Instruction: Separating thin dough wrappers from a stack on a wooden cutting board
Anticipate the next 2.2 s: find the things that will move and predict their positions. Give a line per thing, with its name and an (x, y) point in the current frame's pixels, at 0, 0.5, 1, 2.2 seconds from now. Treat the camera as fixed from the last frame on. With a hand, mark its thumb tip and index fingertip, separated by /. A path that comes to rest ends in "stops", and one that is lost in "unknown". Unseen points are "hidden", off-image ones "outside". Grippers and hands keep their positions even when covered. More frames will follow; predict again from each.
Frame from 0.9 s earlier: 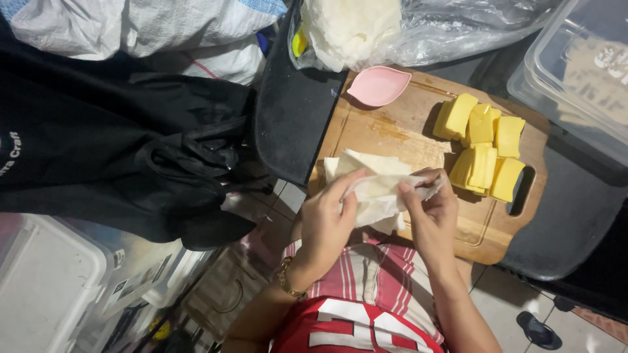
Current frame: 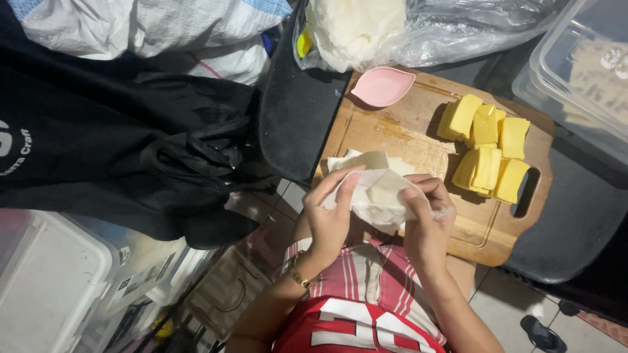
thin white dough wrapper: (378, 193) (378, 197) (381, 200) (432, 196)
left hand: (354, 175)/(363, 171) (350, 182)/(357, 181) (384, 217)/(379, 185) (326, 171)/(331, 169)
right hand: (403, 191)/(409, 190) (403, 189)/(405, 184) (383, 196)/(389, 194) (465, 178)/(465, 185)

